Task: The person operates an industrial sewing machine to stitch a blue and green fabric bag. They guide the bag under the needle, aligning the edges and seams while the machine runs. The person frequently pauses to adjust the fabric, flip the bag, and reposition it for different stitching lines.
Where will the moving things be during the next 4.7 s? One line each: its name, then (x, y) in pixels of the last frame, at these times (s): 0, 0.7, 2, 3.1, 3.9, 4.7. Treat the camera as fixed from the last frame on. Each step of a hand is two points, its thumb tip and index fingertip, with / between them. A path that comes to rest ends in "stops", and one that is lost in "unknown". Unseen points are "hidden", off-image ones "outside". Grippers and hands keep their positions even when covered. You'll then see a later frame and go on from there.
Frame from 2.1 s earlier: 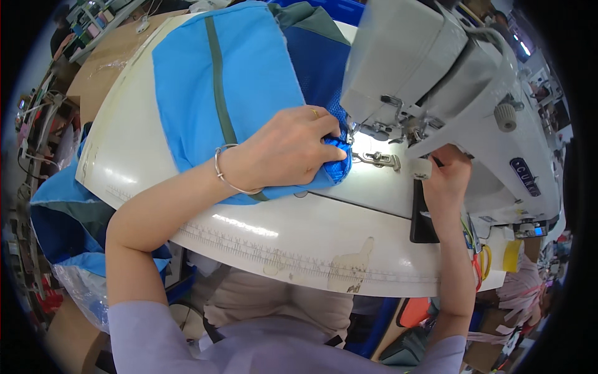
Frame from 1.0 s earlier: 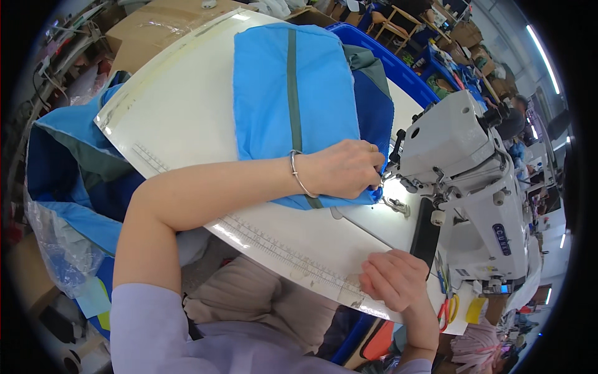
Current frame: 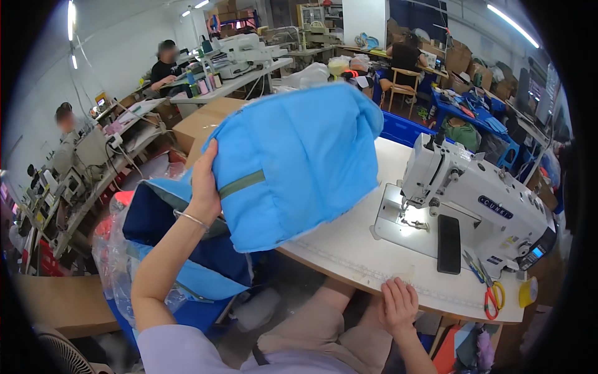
blue and green fabric bag: (294, 164) (262, 163) (330, 239) (298, 239) (275, 228) (280, 218)
left hand: (212, 140)/(230, 142) (189, 186)/(200, 185) (324, 291)/(326, 275) (235, 242)/(217, 239) (310, 224)/(321, 214) (300, 240)/(306, 227)
right hand: (384, 297)/(383, 285) (387, 298)/(384, 283) (340, 279)/(352, 253) (327, 280)/(344, 254) (340, 204)/(357, 211) (323, 210)/(321, 204)

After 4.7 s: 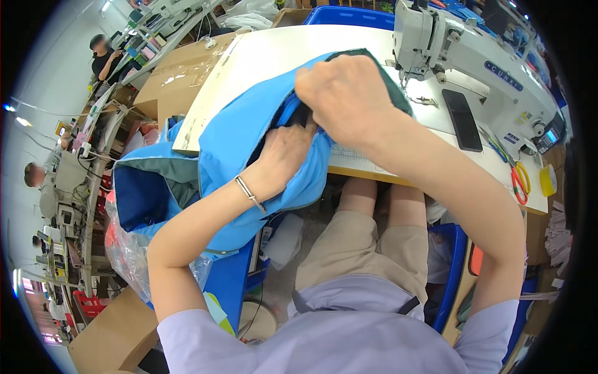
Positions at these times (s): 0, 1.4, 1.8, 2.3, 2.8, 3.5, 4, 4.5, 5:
blue and green fabric bag: (276, 126) (296, 96) (320, 22) hidden hidden hidden hidden hidden hidden
blue and green fabric bag: (161, 189) (161, 189) (161, 189) (182, 207) (145, 230) (244, 258) (346, 173) (334, 120) (324, 126)
left hand: (306, 145)/(308, 129) (316, 158)/(301, 120) (291, 51)/(285, 35) (150, 166)/(153, 153) (82, 175)/(80, 160) (179, 109)/(174, 79) (244, 199)/(250, 192) (360, 42)/(362, 37) (374, 144)/(392, 116)
right hand: (322, 98)/(318, 90) (348, 100)/(340, 72) (361, 143)/(348, 130) (357, 135)/(344, 124) (329, 187)/(317, 150) (343, 179)/(319, 139) (397, 141)/(383, 88) (312, 214)/(301, 204) (346, 212)/(339, 214)

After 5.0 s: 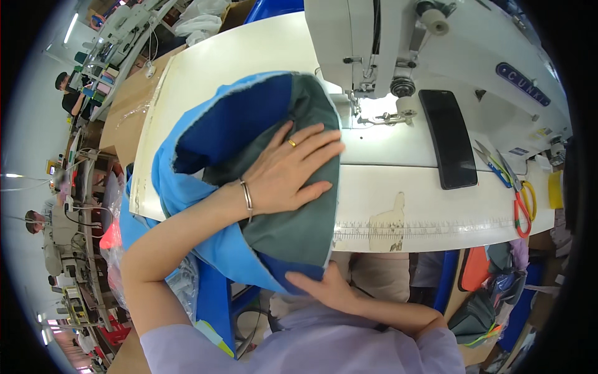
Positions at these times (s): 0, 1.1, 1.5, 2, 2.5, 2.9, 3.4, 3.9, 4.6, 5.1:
blue and green fabric bag: (248, 182) (269, 168) (270, 168) (263, 162) (258, 162) (257, 166) (259, 166) (261, 165) (269, 161) (272, 138)
left hand: (319, 186)/(341, 144) (342, 116)/(332, 101) (345, 116)/(322, 107) (337, 212)/(340, 179) (329, 197)/(330, 180) (328, 208)/(329, 186) (319, 216)/(317, 204) (319, 214)/(331, 201) (335, 216)/(350, 190) (333, 165)/(357, 145)
right hand: (290, 271)/(289, 265) (300, 275)/(291, 263) (304, 286)/(298, 278) (290, 301)/(292, 294) (284, 310)/(295, 305) (294, 314)/(312, 306) (350, 244)/(352, 220) (341, 254)/(339, 232) (363, 254)/(358, 235) (374, 208)/(367, 191)

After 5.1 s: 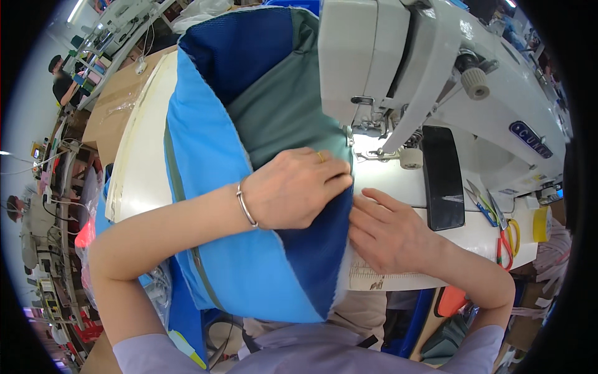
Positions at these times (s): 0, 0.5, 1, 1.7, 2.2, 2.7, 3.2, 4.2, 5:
blue and green fabric bag: (257, 159) (256, 147) (260, 148) (261, 150) (246, 213) (252, 194) (264, 218) (271, 208) (263, 203)
left hand: (320, 196)/(347, 179) (320, 171)/(346, 163) (323, 173)/(350, 154) (312, 194)/(326, 177) (293, 371)/(272, 368) (324, 307)/(345, 280) (319, 194)/(337, 195) (295, 258)/(313, 257) (299, 249)/(331, 230)
right hand: (357, 244)/(352, 227) (356, 225)/(348, 205) (349, 231)/(345, 207) (355, 211)/(352, 190) (314, 297)/(300, 276) (308, 316)/(302, 302) (288, 338)/(295, 322) (306, 323)/(303, 311) (314, 320)/(311, 303)

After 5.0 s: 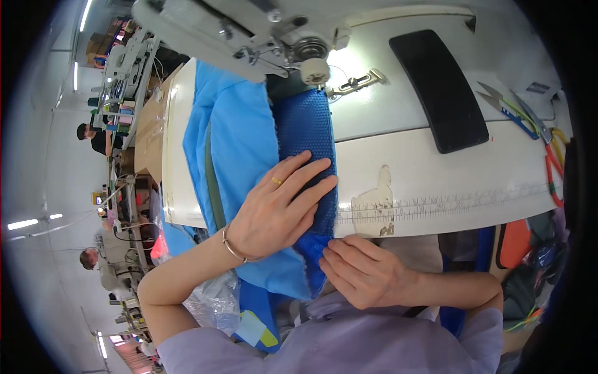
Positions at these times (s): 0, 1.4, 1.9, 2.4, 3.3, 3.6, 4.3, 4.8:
blue and green fabric bag: (260, 168) (264, 152) (259, 150) (261, 149) (264, 136) (261, 117) (260, 127) (262, 137)
left hand: (308, 204)/(332, 178) (321, 177)/(330, 168) (310, 177)/(313, 169) (312, 177)/(314, 170) (317, 164)/(336, 138) (309, 131)/(333, 111) (303, 188)/(323, 153) (305, 187)/(323, 159)
right hand: (336, 276)/(331, 258) (370, 208)/(352, 187) (362, 182)/(341, 163) (355, 167)/(334, 145) (369, 174)/(359, 161) (368, 151)/(358, 139) (361, 166)/(350, 155) (351, 230)/(346, 214)

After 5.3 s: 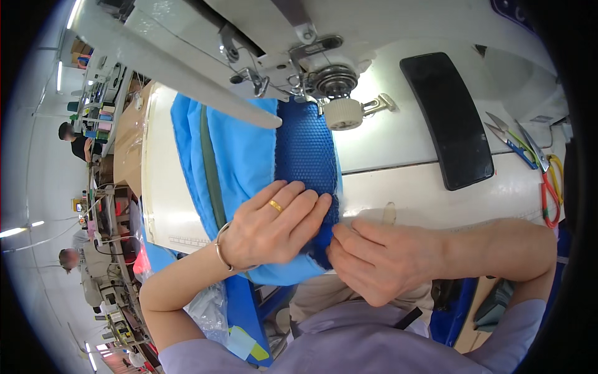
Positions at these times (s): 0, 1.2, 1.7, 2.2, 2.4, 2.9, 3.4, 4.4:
blue and green fabric bag: (257, 173) (243, 120) (241, 124) (243, 122) (244, 122) (244, 107) (238, 102) (236, 114)
left hand: (307, 217)/(324, 196) (307, 157)/(321, 139) (299, 173)/(316, 151) (309, 171)/(324, 152) (310, 172)/(324, 152) (309, 137)/(319, 127) (307, 123)/(318, 114) (302, 122)/(309, 120)
right hand: (358, 259)/(348, 244) (356, 215)/(340, 197) (352, 215)/(339, 199) (360, 210)/(346, 198) (361, 209)/(346, 197) (362, 185)/(348, 167) (359, 184)/(343, 155) (348, 184)/(339, 160)

